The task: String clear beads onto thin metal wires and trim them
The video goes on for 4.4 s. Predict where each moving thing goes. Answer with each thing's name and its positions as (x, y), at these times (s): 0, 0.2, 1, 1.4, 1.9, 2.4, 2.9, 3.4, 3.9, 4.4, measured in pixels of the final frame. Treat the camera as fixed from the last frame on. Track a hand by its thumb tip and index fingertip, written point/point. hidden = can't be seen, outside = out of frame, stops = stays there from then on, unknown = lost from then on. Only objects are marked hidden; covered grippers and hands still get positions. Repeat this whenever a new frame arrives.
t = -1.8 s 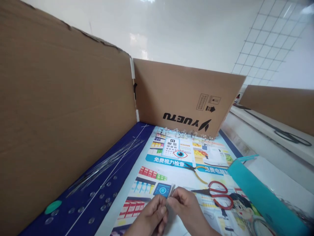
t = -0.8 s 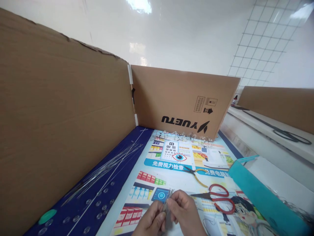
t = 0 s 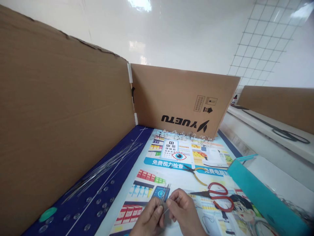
bundle of short thin metal wires: (165, 198) (165, 199) (165, 200) (165, 200) (164, 201) (165, 202) (165, 204) (165, 207) (167, 207) (169, 209)

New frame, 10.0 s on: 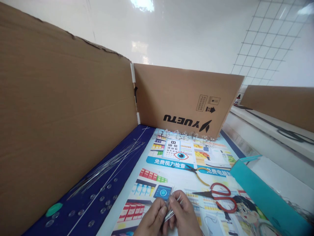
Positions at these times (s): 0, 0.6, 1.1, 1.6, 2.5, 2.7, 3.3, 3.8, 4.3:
left hand: (169, 206)/(168, 218) (168, 204)/(167, 217) (169, 204)/(167, 215) (170, 205)/(168, 217) (170, 205)/(167, 216) (170, 204)/(168, 217) (168, 204)/(167, 215) (167, 203)/(165, 214) (163, 200)/(160, 210)
right hand: (171, 196)/(171, 205) (170, 196)/(171, 206) (170, 196)/(171, 204) (170, 197)/(169, 205) (170, 197)/(170, 206) (170, 197)/(170, 206) (170, 197)/(170, 206) (168, 201)/(170, 207) (165, 209)/(168, 209)

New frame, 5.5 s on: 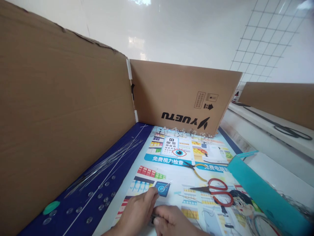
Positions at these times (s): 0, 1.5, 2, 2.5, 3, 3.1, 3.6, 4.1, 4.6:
bundle of short thin metal wires: (154, 216) (149, 218) (156, 199) (165, 187) (173, 182) (174, 182) (180, 181) (178, 181) (177, 181)
left hand: (154, 196)/(157, 197) (154, 185)/(155, 195) (148, 179)/(153, 184) (156, 187)/(156, 192) (164, 200)/(162, 207) (166, 202)/(162, 210) (165, 199)/(161, 211) (159, 192)/(159, 197) (159, 194)/(160, 201)
right hand: (157, 223)/(156, 232) (158, 228)/(153, 226) (161, 204)/(158, 212) (167, 193)/(165, 200) (174, 187)/(171, 196) (176, 187)/(172, 196) (177, 185)/(176, 193) (180, 185)/(173, 190) (179, 186)/(173, 192)

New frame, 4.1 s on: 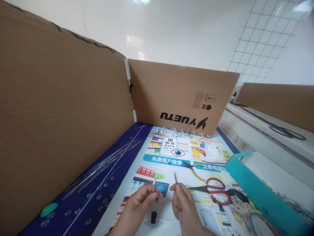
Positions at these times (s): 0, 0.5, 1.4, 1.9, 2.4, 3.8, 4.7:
bundle of short thin metal wires: (177, 181) (176, 181) (168, 186) hidden hidden (180, 180) (180, 180)
left hand: (158, 192)/(159, 197) (158, 194)/(159, 201) (156, 186)/(155, 192) (163, 203)/(160, 207) (162, 199)/(159, 205) (162, 196)/(159, 202) (162, 197)/(159, 204)
right hand: (178, 185)/(172, 190) (178, 186)/(172, 192) (171, 191)/(166, 199) unknown

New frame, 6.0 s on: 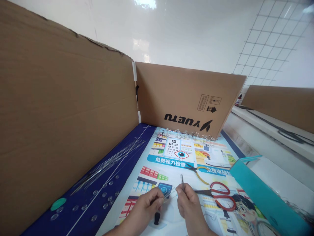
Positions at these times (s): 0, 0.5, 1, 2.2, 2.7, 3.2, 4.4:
bundle of short thin metal wires: (183, 183) (181, 184) (167, 196) hidden hidden hidden hidden
left hand: (164, 199)/(162, 207) (162, 204)/(164, 211) (167, 204)/(167, 217) (169, 232)/(179, 220) unknown
right hand: (178, 187)/(179, 194) (179, 188)/(179, 195) (168, 200)/(163, 200) (163, 233)/(158, 218) (156, 222)/(148, 210) (180, 215)/(166, 210) (167, 223)/(164, 223)

